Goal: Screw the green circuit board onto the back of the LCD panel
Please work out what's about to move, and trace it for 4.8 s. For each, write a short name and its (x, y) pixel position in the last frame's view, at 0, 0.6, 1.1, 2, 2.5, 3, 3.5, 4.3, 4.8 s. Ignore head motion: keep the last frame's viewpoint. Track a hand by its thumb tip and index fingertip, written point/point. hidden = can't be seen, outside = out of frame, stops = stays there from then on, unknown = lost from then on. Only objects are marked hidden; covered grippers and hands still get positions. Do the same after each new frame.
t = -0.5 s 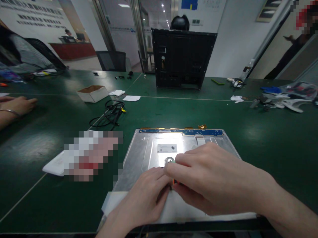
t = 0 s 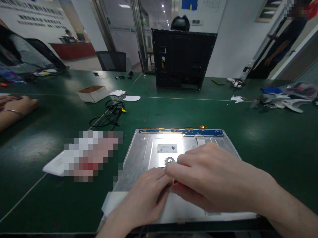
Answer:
right hand: (176, 185)/(178, 182) (177, 187)/(178, 183) (174, 189)/(177, 182) (181, 188)/(176, 185) (185, 192)/(176, 189) (178, 190)/(177, 187) (177, 189)/(176, 187) (176, 194)/(176, 187) (180, 193)/(175, 187)

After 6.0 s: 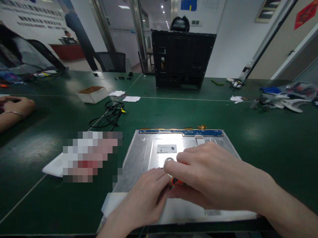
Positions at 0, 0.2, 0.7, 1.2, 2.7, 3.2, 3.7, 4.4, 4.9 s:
left hand: (165, 191)/(175, 189) (166, 190)/(175, 189) (165, 189)/(176, 188) (165, 190)/(174, 191) (166, 189)/(178, 185) (165, 190)/(179, 183) (166, 192)/(176, 187) (166, 190)/(175, 188) (166, 189)/(177, 186)
right hand: (174, 189)/(176, 181) (179, 188)/(177, 184) (179, 188)/(177, 186) (176, 189)/(178, 185) (182, 189)/(177, 185) (181, 193)/(177, 186) (178, 194)/(179, 185) (175, 188)/(178, 180) (180, 188)/(178, 183)

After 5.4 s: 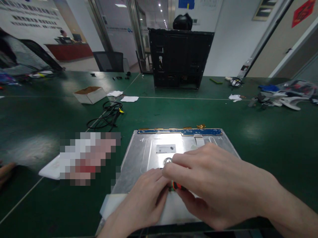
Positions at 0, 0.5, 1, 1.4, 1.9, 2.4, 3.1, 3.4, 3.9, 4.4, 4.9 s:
left hand: (165, 190)/(176, 186) (165, 189)/(177, 186) (167, 192)/(178, 186) (167, 191)/(177, 186) (168, 191)/(176, 186) (167, 191)/(176, 187) (167, 191)/(171, 196) (167, 190)/(173, 192) (169, 190)/(174, 192) (169, 189)/(173, 192) (167, 190)/(176, 186)
right hand: (180, 196)/(177, 188) (178, 193)/(178, 185) (176, 190)/(176, 182) (176, 187)/(176, 182) (179, 185)/(177, 184) (179, 190)/(178, 186) (175, 186)/(178, 182) (175, 185)/(178, 182) (175, 186)/(178, 182) (175, 186)/(179, 182) (181, 190)/(178, 187)

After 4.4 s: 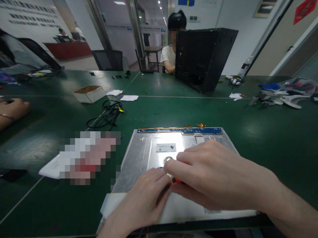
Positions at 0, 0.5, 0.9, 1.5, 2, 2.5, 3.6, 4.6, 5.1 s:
orange and black screwdriver: (176, 180) (176, 182) (176, 181) (178, 180) (202, 143) (208, 133) (217, 131) (227, 124) (224, 131)
left hand: (169, 188)/(173, 190) (167, 189)/(176, 184) (167, 189)/(172, 192) (167, 190)/(176, 188) (165, 184)/(169, 184) (164, 151)/(169, 148) (201, 162)/(202, 161) (203, 161)/(205, 161) (203, 162)/(205, 161)
right hand: (175, 185)/(179, 181) (181, 189)/(179, 186) (177, 184)/(177, 182) (178, 185)/(181, 182) (203, 149)/(203, 142) (211, 132)/(212, 131) (221, 131)/(221, 130) (245, 113)/(234, 117) (233, 113)/(226, 121)

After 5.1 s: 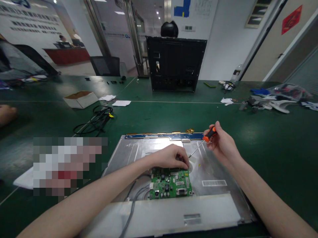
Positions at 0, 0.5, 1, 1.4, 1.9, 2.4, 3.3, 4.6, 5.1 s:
orange and black screwdriver: (207, 138) (209, 137) (200, 148) (199, 149) (199, 150) (198, 152) stops
right hand: (214, 121)/(210, 128) (208, 135)/(218, 122) (199, 149)/(206, 130) (197, 151)/(203, 131) (195, 154)/(204, 134) (193, 156)/(203, 137) (194, 156)/(201, 137) stops

